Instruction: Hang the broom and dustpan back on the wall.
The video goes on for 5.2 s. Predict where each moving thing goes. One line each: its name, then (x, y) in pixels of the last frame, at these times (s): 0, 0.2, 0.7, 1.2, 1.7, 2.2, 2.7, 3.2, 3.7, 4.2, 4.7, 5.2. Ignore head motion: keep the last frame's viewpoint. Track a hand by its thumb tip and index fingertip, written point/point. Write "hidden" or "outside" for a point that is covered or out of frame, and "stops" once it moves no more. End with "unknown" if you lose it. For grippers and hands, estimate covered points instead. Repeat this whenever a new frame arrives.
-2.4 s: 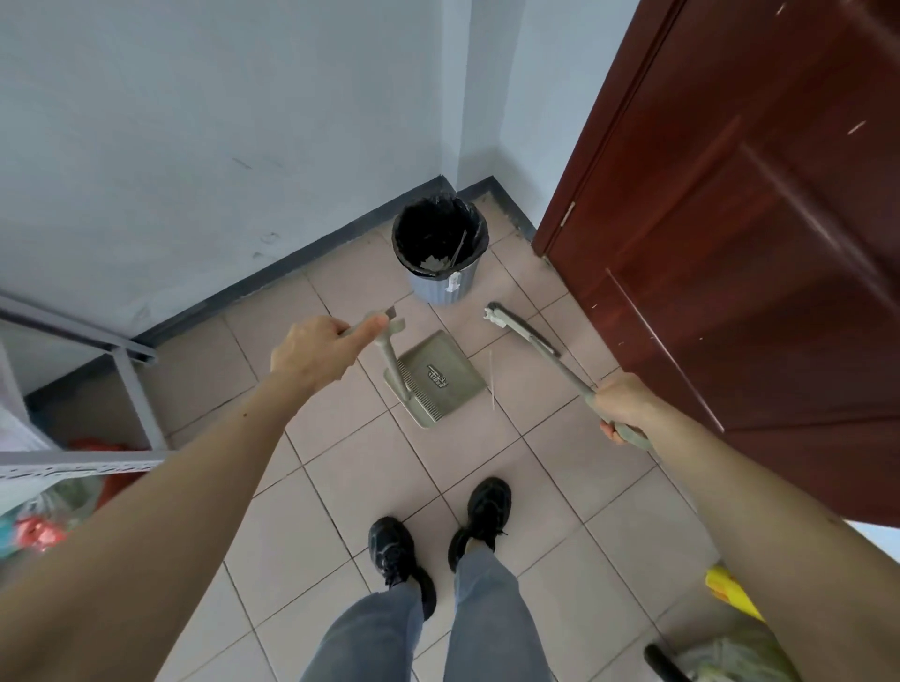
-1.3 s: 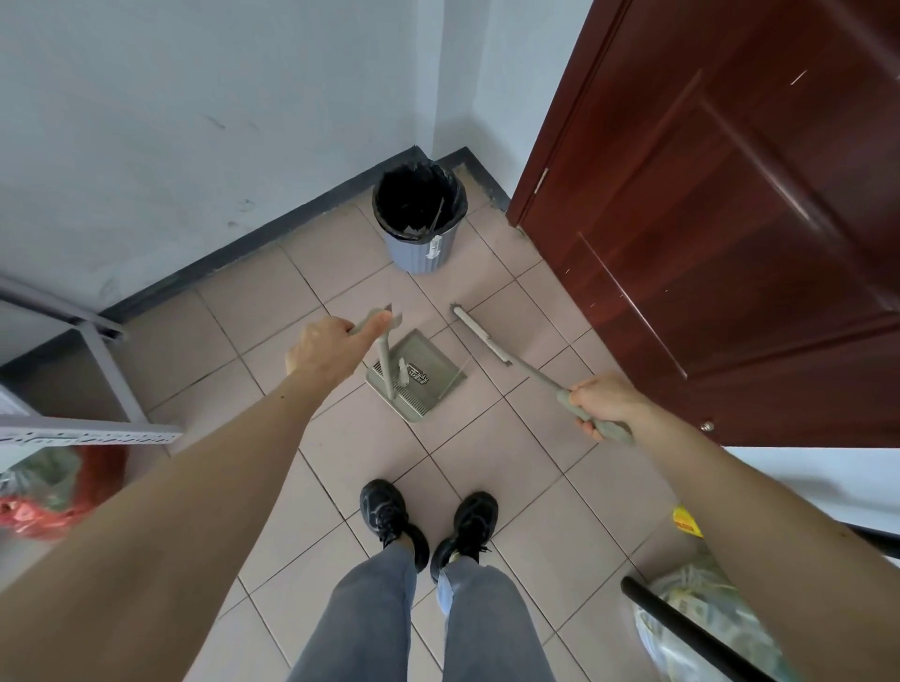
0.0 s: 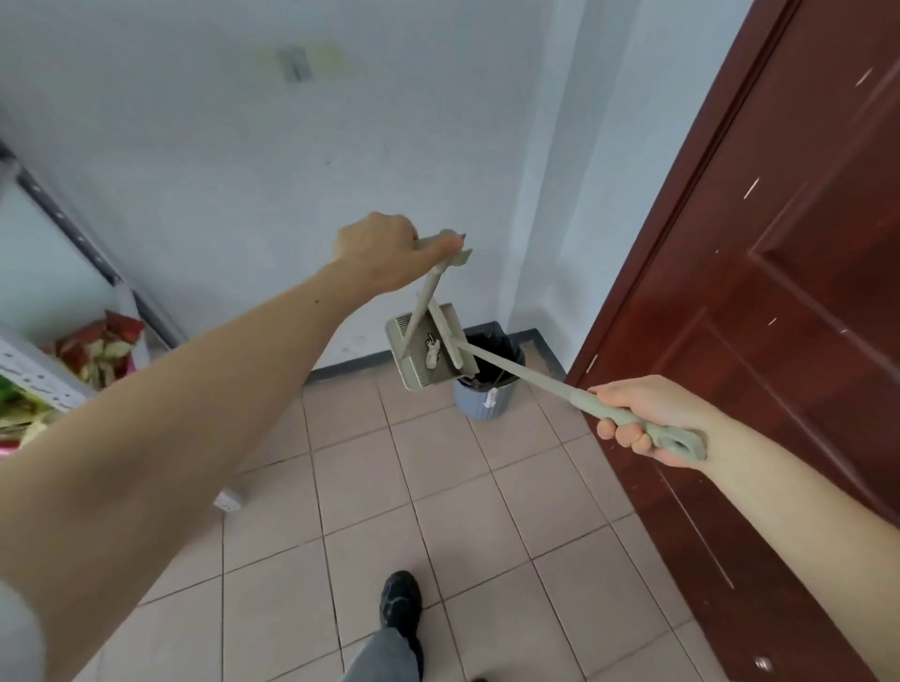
beige long-handled dustpan: (423, 345) (451, 318) (481, 296) (474, 299) (409, 377) (311, 385) (302, 285) (339, 209) (335, 193) (330, 204) (315, 197) (321, 199)
beige broom with gray bristles: (541, 381) (552, 365) (570, 373) (582, 345) (473, 272) (336, 232) (323, 185) (329, 116) (327, 126) (327, 144) (322, 134) (318, 137)
left hand: (460, 237)/(397, 267) (525, 275)/(457, 277) (495, 370)/(472, 334) (506, 295)/(472, 261) (432, 218)/(401, 205) (361, 211)/(329, 196) (329, 133)/(288, 125) (334, 71)/(299, 57) (333, 93)/(312, 80) (330, 110)/(322, 111) (325, 99)/(317, 105) (319, 101)/(312, 109)
right hand: (600, 394)/(582, 400) (601, 393)/(584, 393) (607, 394)/(593, 394) (627, 362)/(610, 367) (496, 203)/(502, 207) (323, 95)/(320, 123) (346, 138)/(352, 157) (326, 139)/(317, 129) (328, 147)/(321, 137) (327, 160)/(324, 147) (320, 155)/(320, 144) (317, 156)/(314, 144)

